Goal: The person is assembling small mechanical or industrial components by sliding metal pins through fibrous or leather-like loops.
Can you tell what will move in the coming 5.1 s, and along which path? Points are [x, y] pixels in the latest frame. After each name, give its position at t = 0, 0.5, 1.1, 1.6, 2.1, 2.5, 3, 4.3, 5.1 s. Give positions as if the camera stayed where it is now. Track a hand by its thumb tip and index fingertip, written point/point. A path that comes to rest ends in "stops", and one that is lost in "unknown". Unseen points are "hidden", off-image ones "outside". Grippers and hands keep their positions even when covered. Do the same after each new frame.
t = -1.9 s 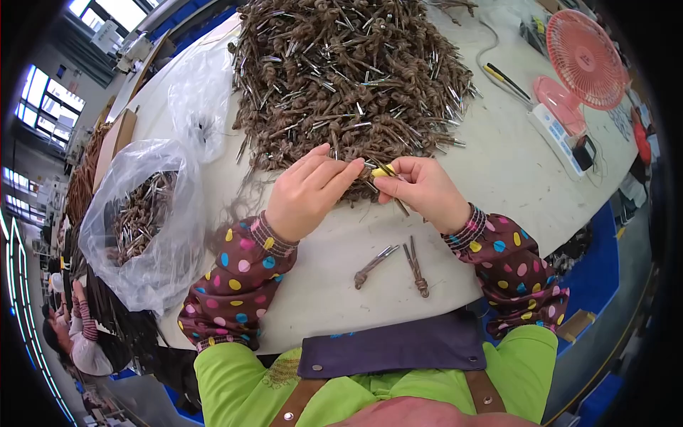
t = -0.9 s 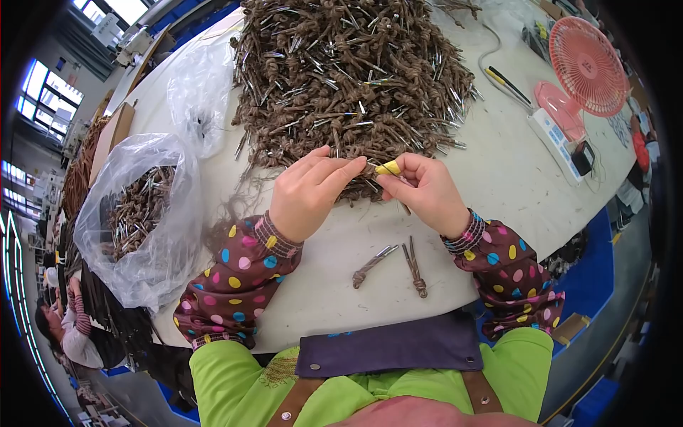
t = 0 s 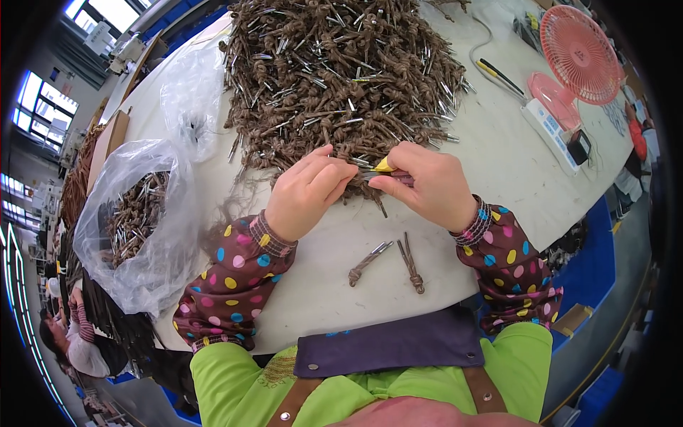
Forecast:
knotted brown cord with metal tips: [375, 195] [375, 206] [374, 209] [373, 212] [368, 162] [364, 165] [357, 175] [373, 175] [375, 187]
right hand: [376, 183]/[394, 169] [378, 186]/[397, 175] [379, 187]/[393, 176] [378, 189]/[393, 177] [377, 177]/[377, 165] [381, 174]/[386, 160] [368, 185]/[369, 156] [379, 177]/[377, 143] [373, 189]/[372, 160]

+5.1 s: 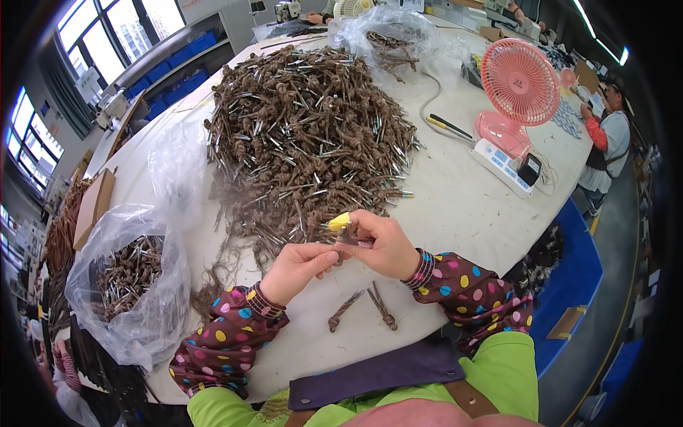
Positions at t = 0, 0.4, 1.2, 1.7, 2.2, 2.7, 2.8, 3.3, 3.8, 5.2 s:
small metal thread snips: [354, 240] [358, 225] [355, 234] [353, 231] [350, 238] [359, 220] [352, 239] [346, 247] [346, 248] [361, 217]
knotted brown cord with metal tips: [341, 244] [344, 248] [338, 251] [338, 254] [338, 260] [321, 236] [322, 235] [320, 236] [321, 237] [342, 239]
left hand: [335, 256]/[345, 255] [327, 244]/[333, 250] [331, 259]/[335, 257] [331, 258]/[328, 260] [332, 257]/[330, 261] [316, 236]/[315, 238] [316, 236]/[315, 237] [315, 239]/[314, 239] [319, 242]/[316, 240] [273, 210]/[283, 213]
right hand: [340, 246]/[336, 222] [342, 237]/[335, 218] [338, 243]/[333, 222] [339, 240]/[328, 221] [337, 246]/[335, 221] [351, 220]/[359, 199] [341, 247]/[351, 240] [334, 254]/[346, 245] [334, 255]/[342, 247] [344, 228]/[347, 212]

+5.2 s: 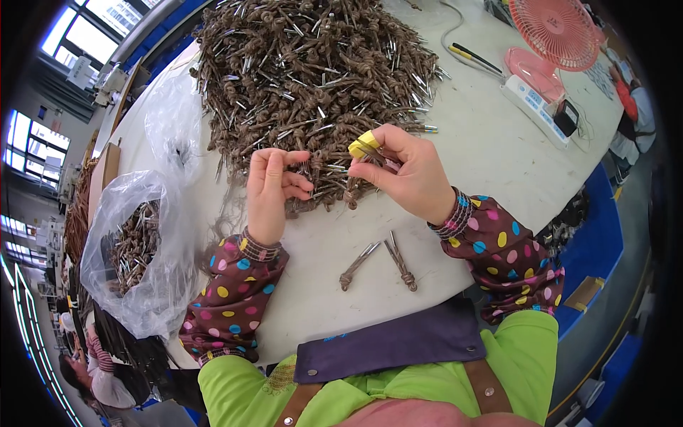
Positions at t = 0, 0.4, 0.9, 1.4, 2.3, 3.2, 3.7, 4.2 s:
small metal thread snips: [376, 156] [376, 154] [381, 152] [382, 147] [362, 185] [370, 155] [397, 134] [416, 120]
knotted brown cord with metal tips: [353, 184] [355, 178] [357, 180] [358, 177] [332, 166] [349, 187] [364, 162] [373, 139]
left hand: [272, 153]/[285, 156] [341, 210]/[345, 172] [330, 193]/[335, 175] [333, 197]/[337, 183] [322, 181]/[325, 180] [338, 192]/[335, 190] [343, 192]/[348, 174] [330, 205]/[337, 202]
right hand: [355, 170]/[359, 151] [356, 170]/[356, 150] [355, 166]/[357, 150] [356, 165]/[354, 150] [349, 192]/[369, 183] [346, 176]/[348, 163] [364, 148]/[364, 135] [383, 121]/[386, 117]

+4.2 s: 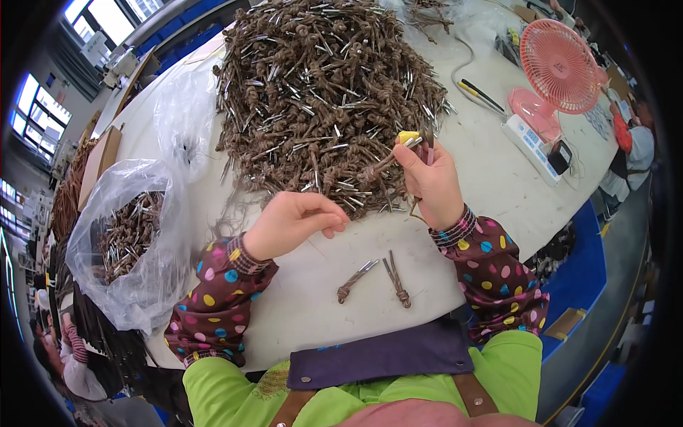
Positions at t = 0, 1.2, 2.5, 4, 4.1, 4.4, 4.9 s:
small metal thread snips: [426, 148] [415, 146] [404, 164] [389, 181] [388, 181] [385, 184] [383, 193]
knotted brown cord with metal tips: [384, 162] [378, 165] [348, 271] stops
left hand: [337, 219]/[342, 218] [301, 180]/[297, 172] [288, 198]/[283, 186] [327, 194]/[332, 181] [327, 193]/[332, 182] [327, 189]/[326, 182] [329, 196]/[336, 175]
right hand: [396, 147]/[398, 143] [395, 147]/[396, 160] [385, 176]/[393, 154] [366, 197]/[364, 185] [366, 197]/[364, 185] [360, 200]/[360, 188] [370, 196]/[369, 182]

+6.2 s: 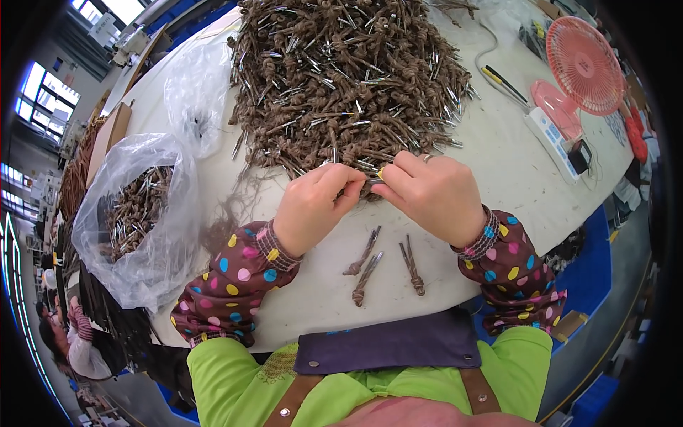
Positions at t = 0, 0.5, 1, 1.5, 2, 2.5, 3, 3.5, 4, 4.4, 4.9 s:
small metal thread snips: [376, 181] [389, 175] [387, 176] [406, 156] [393, 166] [398, 157] [389, 166] [381, 166] [380, 170] [378, 184] [389, 175]
knotted brown cord with metal tips: [365, 189] [366, 165] [372, 165] [389, 160] [379, 183] [384, 178] [371, 174] [366, 180] [371, 200] [371, 211] [371, 196]
left hand: [353, 184]/[354, 177] [340, 155]/[342, 152] [357, 169]/[359, 166] [319, 147]/[320, 152] [354, 178]/[358, 163] [295, 132]/[291, 118] [336, 169]/[345, 152] [330, 161]/[336, 154] [339, 169]/[341, 163] [351, 183]/[351, 176] [338, 168]/[340, 163]
right hand: [380, 189]/[399, 182] [372, 182]/[374, 162] [369, 181]/[380, 163] [390, 162]/[389, 147] [380, 175]/[373, 168] [387, 166]/[378, 158] [377, 177]/[371, 157] [374, 179]/[363, 169] [377, 179]/[391, 162] [374, 194]/[389, 181] [377, 180]/[379, 164]

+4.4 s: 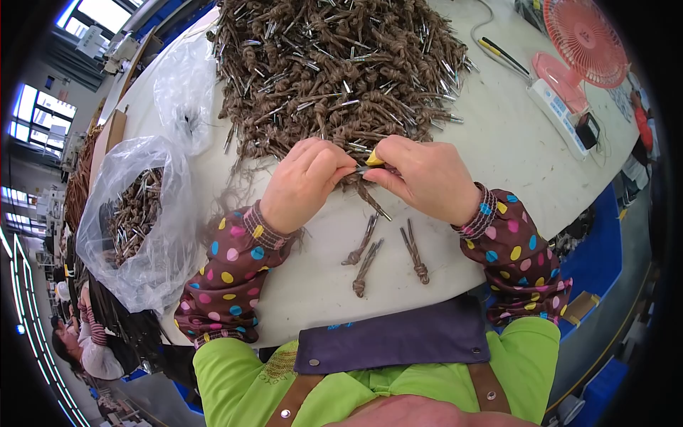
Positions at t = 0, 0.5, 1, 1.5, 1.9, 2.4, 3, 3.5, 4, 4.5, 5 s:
small metal thread snips: [374, 168] [385, 157] [402, 141] [398, 147] [382, 169] [388, 152] [391, 155] [421, 120] [400, 150] [394, 154] [419, 121]
knotted brown cord with metal tips: [368, 196] [367, 181] [377, 142] [356, 154] [353, 167] [355, 165] [368, 151] [360, 131] [370, 145] [365, 152] [378, 132]
left hand: [345, 168]/[344, 161] [329, 153]/[330, 147] [262, 126]/[261, 114] [341, 166]/[344, 138] [349, 173]/[352, 153] [340, 167]/[343, 154] [351, 169]/[343, 138] [337, 154]/[338, 135] [353, 168]/[356, 146] [347, 163]/[350, 149] [318, 148]/[318, 149]
right hand: [370, 179]/[386, 164] [372, 163]/[374, 145] [382, 150]/[378, 143] [379, 159]/[383, 146] [380, 173]/[377, 151] [378, 164]/[381, 146] [378, 160]/[379, 120] [407, 126]/[411, 96] [375, 150]/[380, 124] [371, 158]/[380, 146] [387, 130]/[393, 122]

